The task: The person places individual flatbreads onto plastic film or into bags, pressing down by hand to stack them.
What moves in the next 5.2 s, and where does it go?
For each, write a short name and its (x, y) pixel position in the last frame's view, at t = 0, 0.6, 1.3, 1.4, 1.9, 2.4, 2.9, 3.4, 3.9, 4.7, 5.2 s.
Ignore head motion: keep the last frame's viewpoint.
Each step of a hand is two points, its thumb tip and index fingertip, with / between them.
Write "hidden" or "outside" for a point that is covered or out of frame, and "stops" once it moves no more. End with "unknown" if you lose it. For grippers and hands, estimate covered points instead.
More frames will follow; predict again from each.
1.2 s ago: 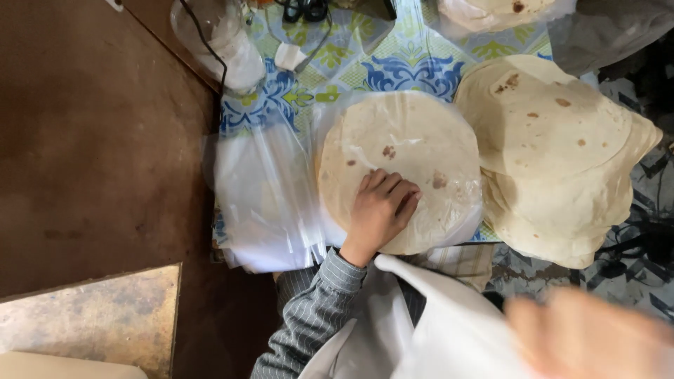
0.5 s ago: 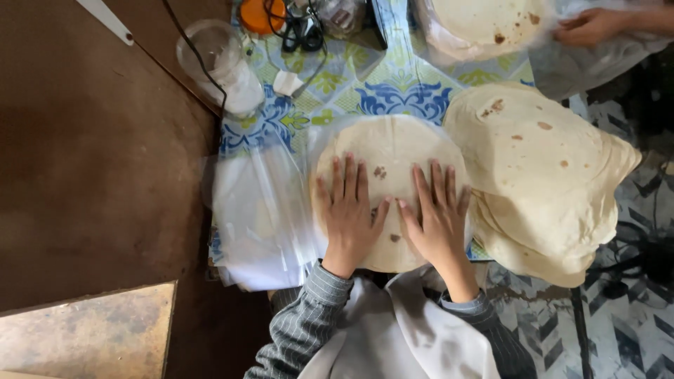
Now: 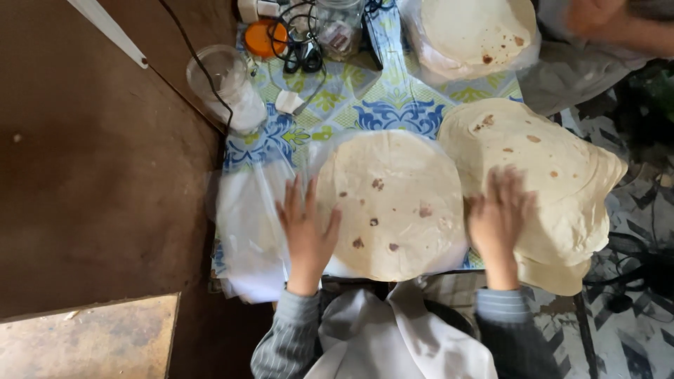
round flatbread with brown spots: (535, 177) (535, 177) (535, 177) (538, 174) (555, 173) (557, 146) (453, 275) (390, 208) stops
clear plastic sheet: hidden hidden hidden hidden hidden hidden hidden hidden (264, 224) (337, 209) (386, 187)
left hand: (341, 210)/(314, 179) (298, 237)/(290, 219) (301, 245)/(295, 230) (298, 246)/(292, 232) (287, 251)/(280, 238) (293, 248)/(286, 233) (390, 295)/(370, 227) (341, 207)/(325, 185) (322, 219)/(306, 211) (343, 267)/(340, 250) (355, 227)/(333, 194)
right hand: (470, 194)/(487, 174) (469, 209)/(463, 188) (478, 199)/(473, 190) (481, 195)/(478, 190) (542, 173)/(542, 172) (555, 168)/(554, 147) outside/(649, 247) (444, 185)/(441, 166) (436, 198)/(466, 167) (361, 243)/(348, 229) (416, 224)/(392, 215)

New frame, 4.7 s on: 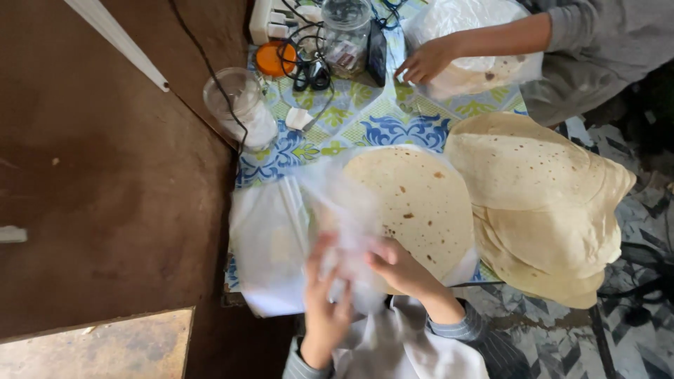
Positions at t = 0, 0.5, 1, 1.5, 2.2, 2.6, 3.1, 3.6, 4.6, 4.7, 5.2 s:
clear plastic sheet: (342, 221) (390, 199) (405, 191) (404, 182) (400, 196) (392, 203) (406, 166) (398, 183) (395, 215) stops
left hand: (348, 278)/(345, 261) (360, 239)/(338, 206) (346, 199)/(329, 182) (345, 185)/(351, 187) (350, 231)/(349, 194) (354, 236)/(353, 195) (343, 174)/(336, 133) (336, 216)/(330, 193) (339, 252)/(336, 240) (356, 242)/(353, 227) (388, 228)/(371, 193)
right hand: (366, 255)/(353, 241) (419, 236)/(396, 227) (468, 189)/(470, 187) (465, 175)/(452, 152) (465, 188)/(458, 178) (437, 188)/(440, 166) (479, 162)/(482, 134) (461, 212)/(461, 184) (470, 252)/(469, 231) (463, 237)/(460, 218) (392, 229)/(403, 192)

